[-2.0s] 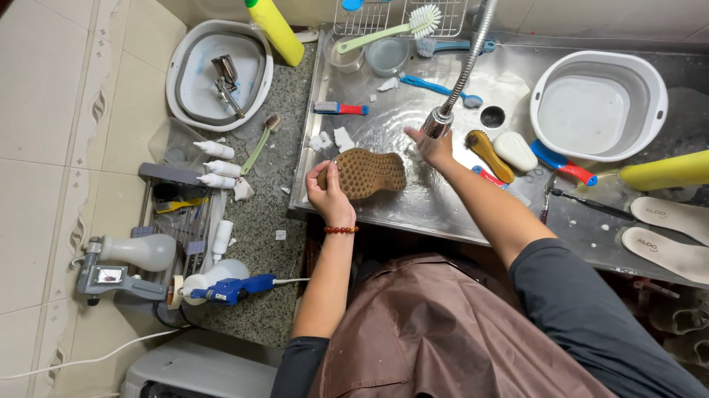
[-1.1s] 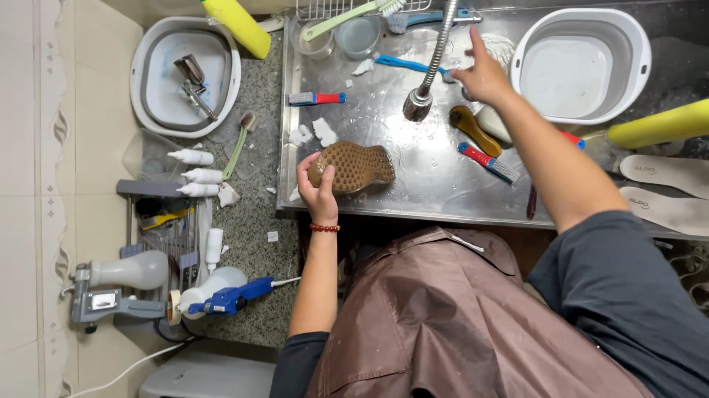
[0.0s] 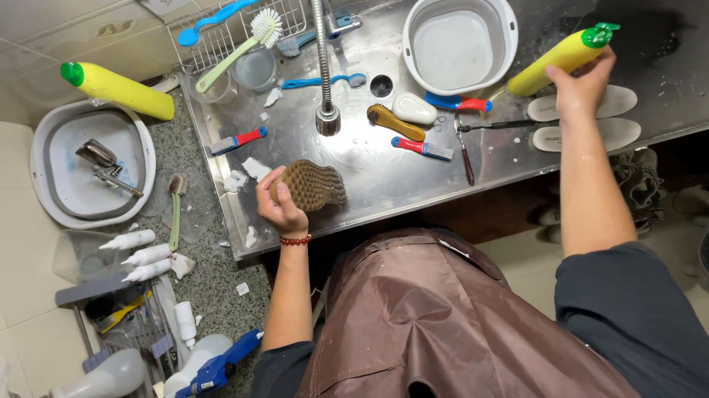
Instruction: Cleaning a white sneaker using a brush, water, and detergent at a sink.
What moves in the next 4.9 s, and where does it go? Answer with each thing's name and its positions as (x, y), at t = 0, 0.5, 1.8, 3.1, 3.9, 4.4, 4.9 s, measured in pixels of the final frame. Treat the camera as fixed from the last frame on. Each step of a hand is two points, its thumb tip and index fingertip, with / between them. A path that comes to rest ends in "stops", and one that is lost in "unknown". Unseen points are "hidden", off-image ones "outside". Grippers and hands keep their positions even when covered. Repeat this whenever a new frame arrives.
white sneaker with brown studded sole: (310, 185) (297, 199) (284, 189) (300, 205) (279, 213) stops
white oval scrub brush with green bristles: (414, 108) (403, 102) (347, 40) (340, 150) (345, 152) (330, 66) (364, 55)
chrome tap lever: (346, 27) (346, 27) hidden hidden hidden (320, 37) (332, 31)
left hand: (280, 184)/(277, 171) (268, 207)/(264, 194) (325, 162)/(320, 132) (270, 205)/(273, 189) (242, 212)/(242, 199) (240, 219)/(239, 206) (246, 216)/(245, 203)
right hand: (545, 73)/(581, 49) (394, 119)/(400, 91) (352, 30)/(330, 40) (332, 153)/(328, 134) (328, 146)/(318, 137) (325, 90)/(310, 41) (357, 42)/(336, 30)

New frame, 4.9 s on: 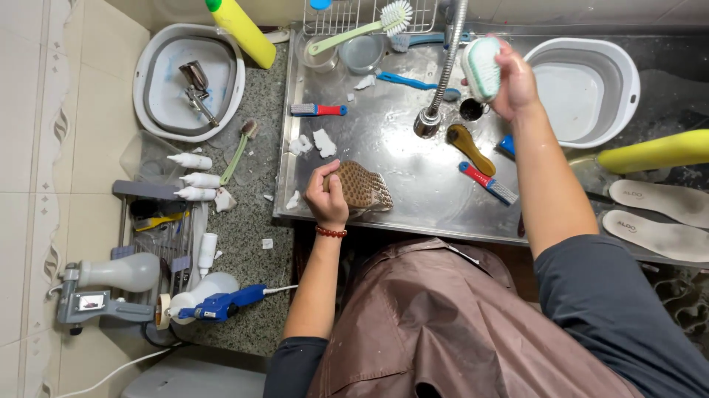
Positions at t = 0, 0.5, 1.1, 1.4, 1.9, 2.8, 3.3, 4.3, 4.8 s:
white sneaker with brown studded sole: (360, 188) (374, 183) (387, 177) (387, 178) (394, 172) (384, 178) (371, 178) stops
white oval scrub brush with green bristles: (482, 69) (479, 112) (458, 189) stops
yellow detergent bottle with green flip cap: (656, 151) (656, 151) (656, 151) (656, 151) (706, 136) (680, 151) (536, 188) (524, 187) (593, 174)
left hand: (331, 174)/(334, 162) (347, 174)/(352, 162) (364, 165)/(367, 151) (363, 165)/(364, 150) (370, 159)/(371, 144) (361, 163)/(363, 150) (354, 165)/(358, 152) (353, 167)/(356, 155) (350, 170)/(353, 155)
right hand: (503, 51)/(484, 33) (470, 120)/(484, 98) (468, 198)/(486, 172) (634, 170)/(705, 171) (680, 144)/outside (645, 155)/(680, 148) (524, 200)/(514, 177) (523, 198)/(514, 186) (575, 188)/(596, 167)

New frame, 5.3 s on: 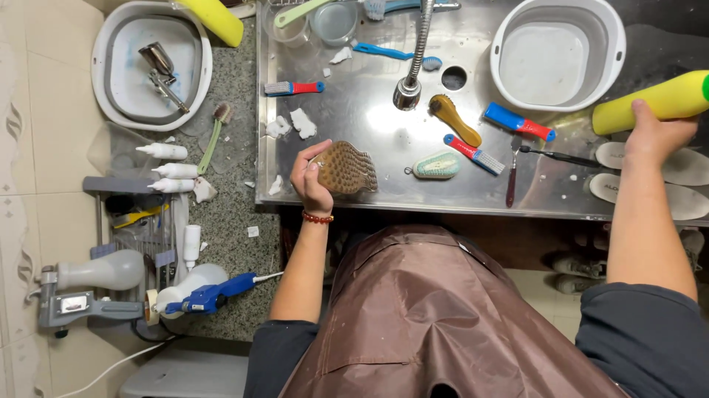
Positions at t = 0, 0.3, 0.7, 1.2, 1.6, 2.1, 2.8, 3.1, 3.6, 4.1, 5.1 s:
white sneaker with brown studded sole: (345, 169) (347, 167) (354, 167) (360, 168) (350, 163) (367, 165) (374, 167) (363, 159) (346, 156) (356, 154) (357, 159)
white oval scrub brush with green bristles: (436, 167) (436, 167) (430, 167) (437, 170) (365, 165) (388, 156) (399, 160) (388, 159) (360, 150) (375, 170) (386, 145)
yellow detergent bottle with green flip cap: (654, 103) (666, 111) stops
left hand: (314, 165)/(323, 145) (308, 164)/(320, 143) (310, 163)/(326, 144) (318, 163)/(334, 145) (333, 161)/(350, 147) (336, 149)/(355, 140) (337, 160)/(352, 147) (332, 153)/(348, 143) (336, 148)/(352, 140) (326, 141)/(340, 131) (381, 139)/(392, 137)
right hand: (637, 103)/(681, 92) (573, 149)/(597, 140) (441, 185)/(453, 140) (438, 184)/(446, 151) (367, 183)/(373, 148) (388, 170)/(397, 139) (403, 165)/(406, 142) (383, 171)/(390, 144) (361, 175)/(369, 145) (366, 184)/(373, 159) (395, 159)/(401, 128)

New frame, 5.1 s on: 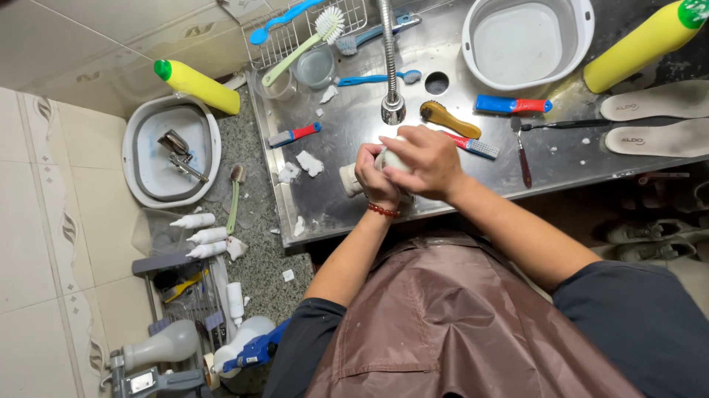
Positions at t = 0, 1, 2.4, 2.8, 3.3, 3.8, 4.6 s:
white sneaker with brown studded sole: (363, 175) (382, 158) (368, 164) (345, 171) (358, 169) (360, 167) (370, 165)
white oval scrub brush with green bristles: (393, 157) (404, 177) (396, 145) (364, 164) (398, 171) (373, 142) (413, 169)
left hand: (379, 151)/(391, 147) (355, 147)/(374, 141) (322, 155)/(343, 158) (319, 160)/(341, 160) (312, 156)/(334, 153) (327, 155)/(346, 157) (316, 157)/(336, 156)
right hand: (394, 165)/(390, 136) (398, 180)/(397, 154) (383, 151)/(384, 132) (362, 176)/(360, 150) (385, 174)/(383, 153) (374, 149)/(376, 129) (404, 177)/(406, 160)

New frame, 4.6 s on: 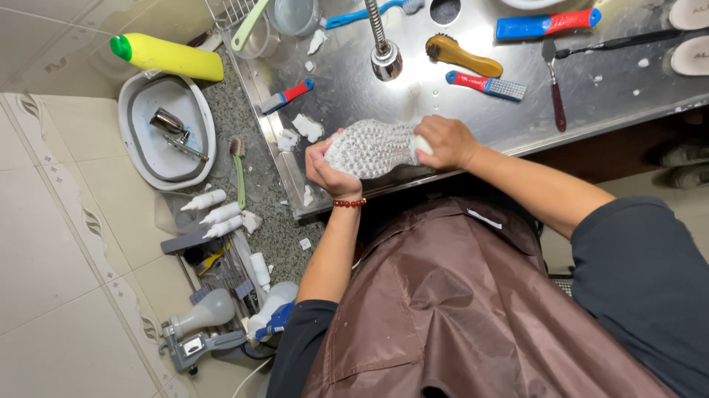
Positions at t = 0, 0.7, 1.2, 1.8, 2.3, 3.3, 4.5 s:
white sneaker with brown studded sole: (371, 149) (360, 144) (359, 168) (359, 155) (348, 153) (362, 149) (370, 144)
white oval scrub brush with green bristles: (421, 145) (392, 127) (368, 140) (384, 144) (363, 166) (382, 148) (404, 139)
left hand: (312, 150)/(333, 144) (311, 154)/(330, 147) (326, 154)/(343, 150) (319, 158)/(341, 152) (309, 155)/(333, 148) (332, 141)/(360, 137) (319, 145)/(349, 138)
right hand: (412, 155)/(412, 137) (387, 141)/(393, 116) (365, 142)/(366, 110) (372, 156)/(371, 123) (362, 178)/(358, 144) (373, 162)/(372, 125) (388, 158)/(391, 130)

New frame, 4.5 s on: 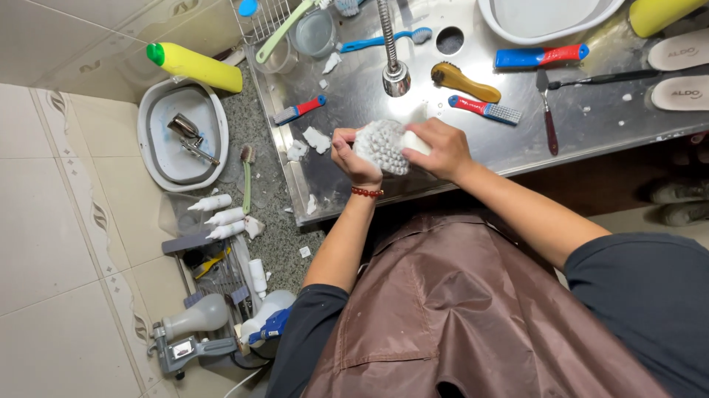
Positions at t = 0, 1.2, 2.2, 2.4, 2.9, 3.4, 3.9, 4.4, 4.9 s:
white sneaker with brown studded sole: (382, 147) (376, 161) (385, 165) (387, 163) (368, 144) (373, 159) (340, 155) (362, 157) (346, 154)
white oval scrub brush with green bristles: (415, 143) (384, 134) (393, 129) (418, 141) (379, 162) (403, 166) (357, 158) (392, 154) (365, 155)
left hand: (333, 144)/(362, 141) (342, 162)/(357, 155) (345, 153)/(358, 156) (338, 152)/(355, 152) (340, 147)/(364, 141) (330, 149)/(353, 142) (318, 153)/(339, 152) (312, 155)/(341, 150) (321, 150)/(336, 151)
right hand: (399, 160)/(403, 134) (378, 136)/(388, 122) (391, 138)/(395, 118) (403, 147)/(406, 122) (380, 182)/(377, 150) (389, 175)/(389, 145) (353, 170)/(352, 136) (378, 165)/(377, 138) (359, 164)/(361, 140)

